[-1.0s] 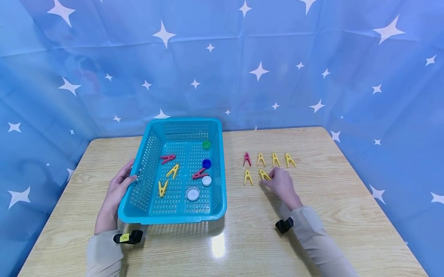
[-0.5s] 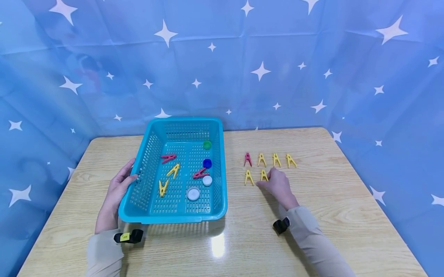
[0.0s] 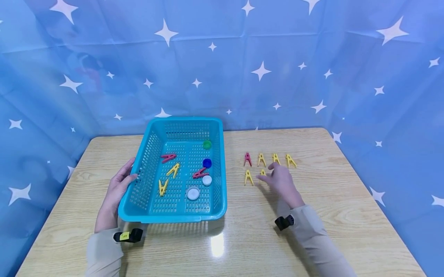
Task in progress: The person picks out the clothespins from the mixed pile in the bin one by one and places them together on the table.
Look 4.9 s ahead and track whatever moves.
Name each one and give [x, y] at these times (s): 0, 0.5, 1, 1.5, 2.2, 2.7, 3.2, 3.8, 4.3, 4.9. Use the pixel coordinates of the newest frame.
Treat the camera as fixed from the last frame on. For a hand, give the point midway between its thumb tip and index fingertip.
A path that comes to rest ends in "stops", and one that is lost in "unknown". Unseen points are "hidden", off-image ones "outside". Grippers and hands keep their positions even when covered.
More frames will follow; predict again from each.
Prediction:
right hand: [269, 173] [255, 154] [229, 140] [208, 137] [184, 139] [173, 149] [174, 155] [169, 160] [167, 162] [176, 160]

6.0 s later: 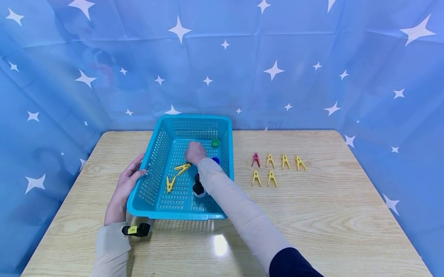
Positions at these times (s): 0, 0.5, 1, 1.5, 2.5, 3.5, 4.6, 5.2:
red clothespin: hidden [184, 145] [190, 135] [202, 136] [253, 150] [291, 175] [290, 176] [290, 180]
right hand: [192, 154] [191, 148] [193, 138] [205, 138] [254, 152] [295, 176] [294, 176] [269, 147]

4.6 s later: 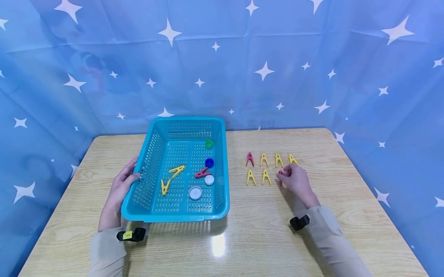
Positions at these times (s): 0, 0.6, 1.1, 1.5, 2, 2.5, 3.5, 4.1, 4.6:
right hand: [287, 173] [261, 146] [227, 138] [204, 141] [186, 154] [183, 163] [181, 171] [184, 168] [187, 170]

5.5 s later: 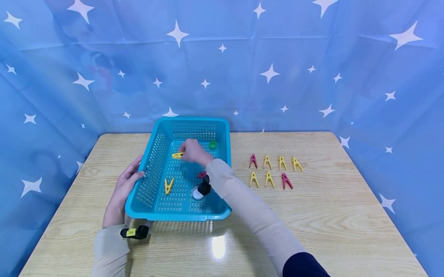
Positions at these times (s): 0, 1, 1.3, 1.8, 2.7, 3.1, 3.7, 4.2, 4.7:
yellow clothespin: [178, 155] [193, 143] [204, 142] [226, 146] [276, 161] [300, 169] [307, 180] [303, 179] [301, 179]
right hand: [185, 157] [197, 145] [208, 144] [231, 148] [282, 162] [305, 171] [314, 184] [309, 183] [306, 184]

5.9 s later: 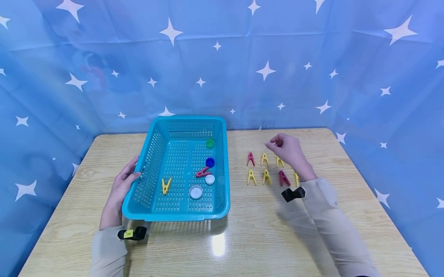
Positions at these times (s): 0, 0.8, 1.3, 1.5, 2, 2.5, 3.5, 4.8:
yellow clothespin: [166, 185] [166, 185] [166, 185] [166, 185] [166, 185] [166, 185] [166, 186] [163, 162]
right hand: [274, 144] [225, 136] [196, 141] [185, 145] [168, 160] [163, 174] [172, 182] [174, 163]

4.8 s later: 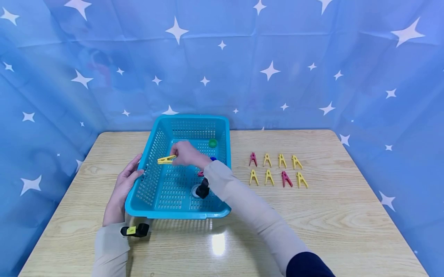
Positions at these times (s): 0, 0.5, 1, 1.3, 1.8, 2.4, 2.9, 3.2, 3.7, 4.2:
yellow clothespin: [166, 160] [174, 154] [194, 151] [206, 152] [229, 154] [257, 174] [274, 190] [276, 195] [273, 197] [272, 197]
right hand: [177, 162] [184, 156] [203, 155] [215, 155] [238, 159] [267, 180] [282, 195] [284, 200] [281, 207] [278, 207]

